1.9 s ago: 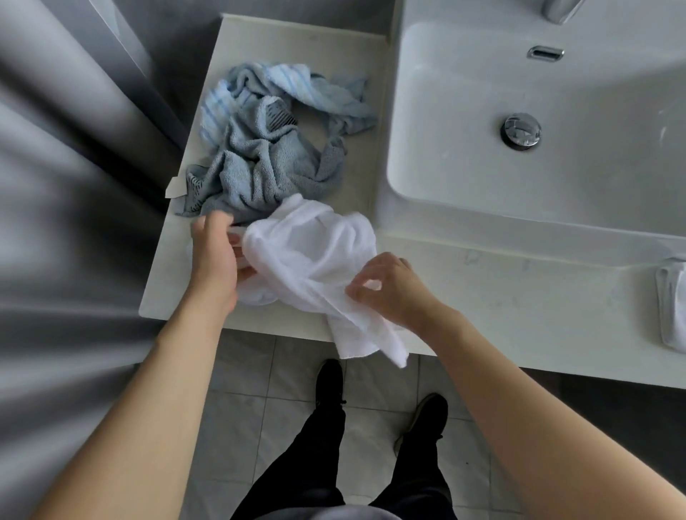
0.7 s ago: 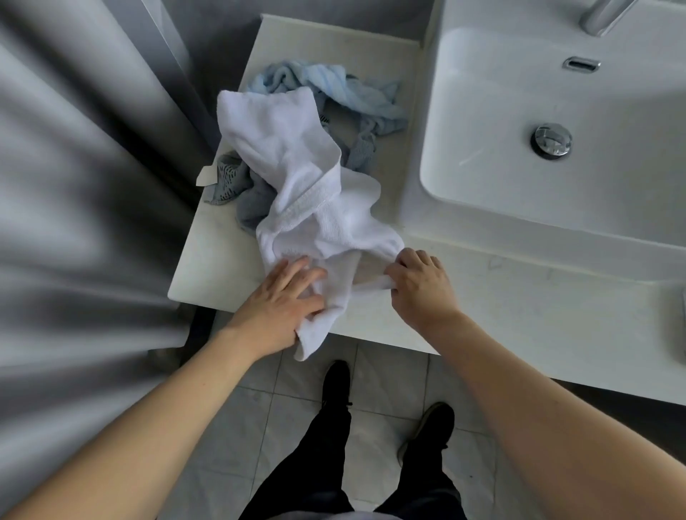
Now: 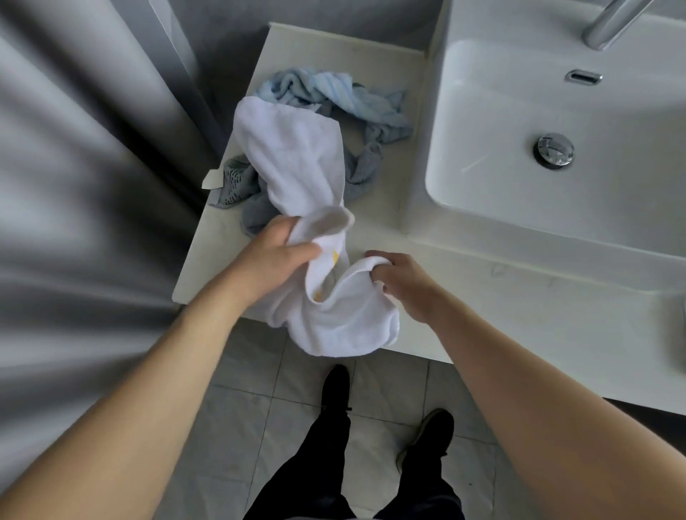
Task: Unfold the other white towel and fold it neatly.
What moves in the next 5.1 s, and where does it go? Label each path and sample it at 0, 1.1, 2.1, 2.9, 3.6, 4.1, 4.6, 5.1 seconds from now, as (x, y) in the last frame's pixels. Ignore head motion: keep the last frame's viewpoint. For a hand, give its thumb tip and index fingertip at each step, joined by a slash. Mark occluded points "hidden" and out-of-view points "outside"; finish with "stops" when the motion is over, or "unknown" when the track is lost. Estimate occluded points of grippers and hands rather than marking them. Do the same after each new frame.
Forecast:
white towel: (316, 231) (335, 280) (371, 304) (362, 297) (352, 295) (323, 299) (302, 291) (300, 268)
left hand: (324, 246)/(326, 241) (313, 263)/(306, 261) (329, 300)/(322, 285) (295, 264)/(298, 252) (297, 243)/(286, 244) (267, 264)/(255, 258) (208, 221)/(186, 225) (182, 205)/(171, 178)
right hand: (378, 283)/(364, 281) (360, 279)/(346, 272) (413, 305)/(394, 313) (439, 304)/(437, 306) (405, 266)/(405, 265) (365, 270)/(372, 268) (383, 245)/(397, 243) (412, 181)/(406, 181)

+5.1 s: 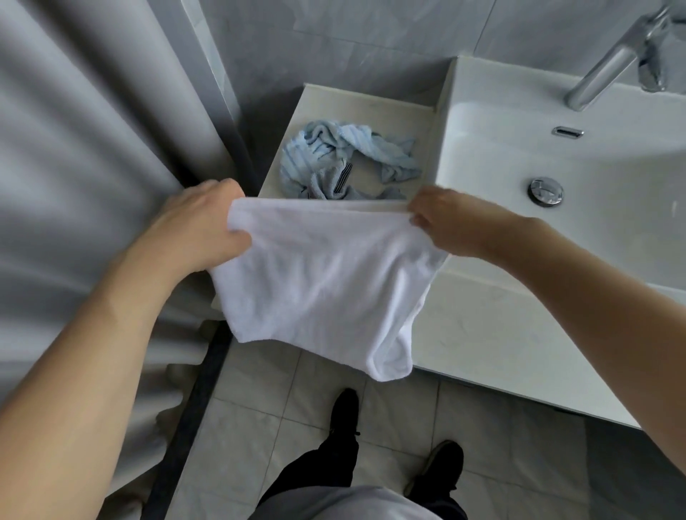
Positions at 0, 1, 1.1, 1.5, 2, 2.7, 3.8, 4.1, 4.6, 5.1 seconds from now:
white towel: (327, 279) (344, 332) (348, 332) (361, 338) (442, 336) (450, 333) (469, 339) (468, 329) (455, 319) (453, 320)
left hand: (242, 226)/(236, 205) (266, 324)/(266, 325) (270, 325)/(270, 323) (300, 337)/(300, 334) (385, 331)/(391, 330) (375, 320)/(387, 310) (408, 318)/(403, 319) (441, 303)/(424, 305) (431, 273)/(408, 279) (420, 279)/(406, 287)
right hand: (418, 213)/(414, 213) (390, 347)/(412, 339) (403, 340)/(425, 337) (402, 333)/(401, 339) (497, 366)/(499, 352) (543, 294)/(530, 302) (487, 399)/(489, 332) (452, 383)/(479, 349) (414, 347)/(456, 337) (449, 370)/(462, 350)

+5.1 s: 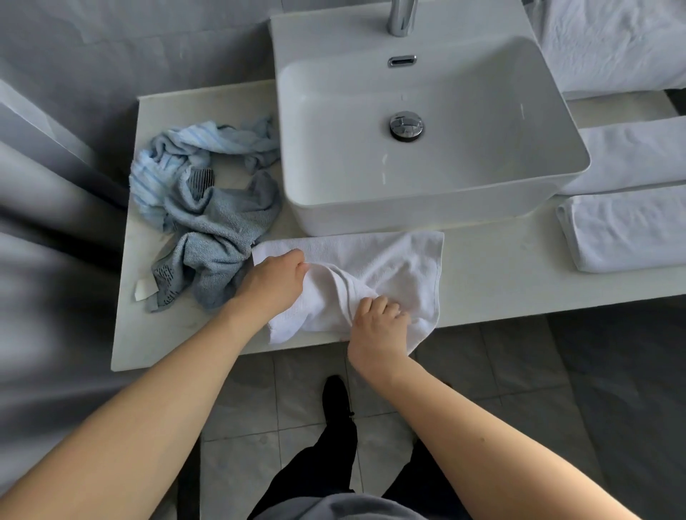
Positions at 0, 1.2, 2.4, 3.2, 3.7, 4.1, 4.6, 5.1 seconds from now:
white towel: (352, 285) (353, 283) (365, 280) stops
left hand: (303, 260)/(292, 273) (295, 253)/(289, 248) (295, 296)/(288, 316) (271, 318)/(282, 299) (277, 316)/(282, 301) stops
right hand: (366, 334)/(375, 309) (414, 252)/(418, 242) (436, 307)/(457, 300) (457, 312)/(456, 307) (442, 318)/(451, 319) (430, 298)/(442, 296) (457, 301)/(456, 295) (468, 313)/(456, 311)

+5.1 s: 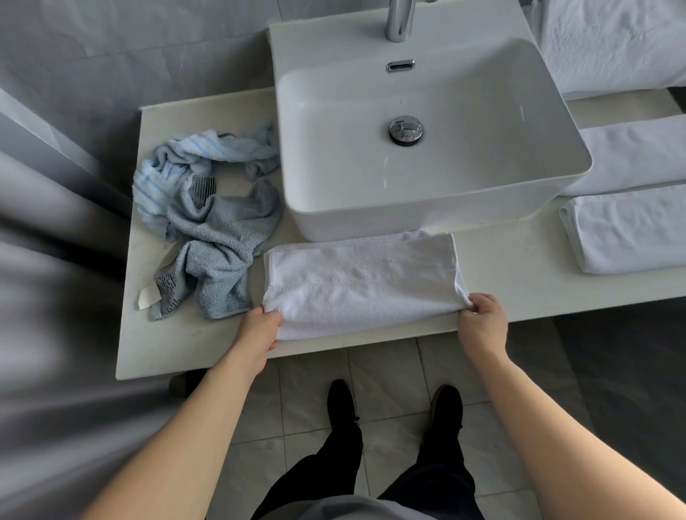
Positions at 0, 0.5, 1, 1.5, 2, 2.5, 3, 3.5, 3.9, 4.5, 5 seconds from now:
white towel: (362, 285) (366, 287) (366, 292) (369, 291) (370, 285) (364, 288) (368, 287) (380, 285) (369, 287) stops
left hand: (279, 319)/(284, 309) (282, 317)/(288, 317) (276, 290)/(272, 302) (282, 258)/(282, 265) (330, 261)/(323, 240) (369, 278)/(358, 251) (371, 272)/(361, 249) (310, 267)/(299, 260) (294, 260)/(291, 260) (355, 280)/(346, 255) (375, 284)/(358, 249)
right hand: (471, 317)/(460, 315) (455, 304)/(465, 294) (467, 282)/(479, 313) (439, 252)/(450, 256) (447, 236)/(448, 250) (476, 232)/(464, 221) (439, 262)/(441, 250) (446, 236)/(445, 237) (447, 234)/(452, 239) stops

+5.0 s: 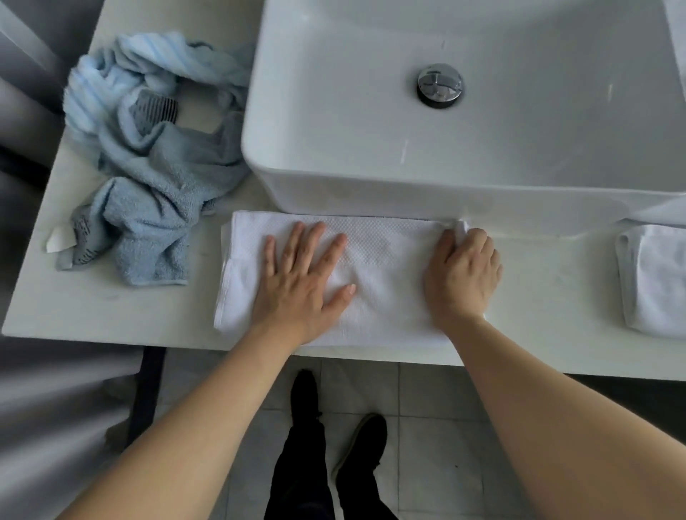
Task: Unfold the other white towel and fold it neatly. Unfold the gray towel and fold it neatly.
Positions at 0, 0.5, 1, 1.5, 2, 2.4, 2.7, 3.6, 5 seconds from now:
white towel: (345, 279) (340, 286) (342, 282) (347, 280) (348, 273) (361, 290) (420, 295) (479, 295) (377, 264)
left hand: (351, 284)/(340, 233) (400, 292)/(398, 250) (309, 251)/(276, 212) (245, 243)/(235, 250) (256, 234)/(236, 240) (261, 239)/(248, 240) (306, 234)/(300, 245) (365, 257)/(336, 242) (89, 221)/(101, 203)
right hand: (456, 233)/(461, 243) (464, 244)/(472, 243) (461, 239)/(472, 241) (463, 238)/(469, 243) (456, 234)/(475, 235) (474, 245)/(480, 244) (553, 246)/(557, 254) (506, 276)/(521, 249) (189, 224)/(197, 182)

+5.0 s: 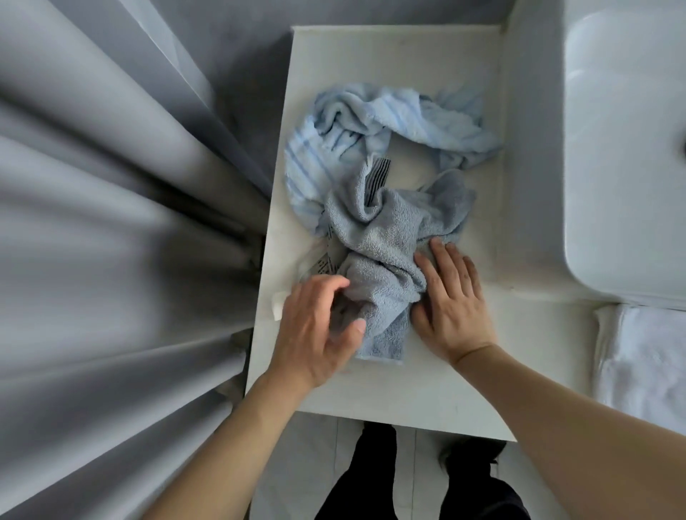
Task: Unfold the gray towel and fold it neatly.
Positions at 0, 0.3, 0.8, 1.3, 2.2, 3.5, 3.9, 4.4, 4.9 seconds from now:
gray towel: (386, 252) (385, 257) (352, 357) (441, 377) (394, 288) (398, 252) (390, 298) (396, 166) (354, 292)
light blue striped towel: (367, 123) (367, 123) (367, 123) (367, 123) (367, 123) (367, 123) (365, 223) (380, 202) (410, 162)
left hand: (359, 314)/(343, 281) (323, 300)/(312, 297) (293, 384)/(332, 358) (373, 387)/(353, 356) (320, 440)/(320, 414) (335, 152)/(329, 129) (360, 340)/(359, 338) (274, 136)/(266, 122) (273, 244)/(229, 267)
right hand: (418, 298)/(422, 252) (424, 304)/(421, 258) (358, 302)/(326, 296) (433, 310)/(438, 304) (467, 416)/(462, 390) (459, 161)/(455, 141) (439, 276)/(433, 243) (528, 131)/(504, 60) (479, 279)/(532, 283)

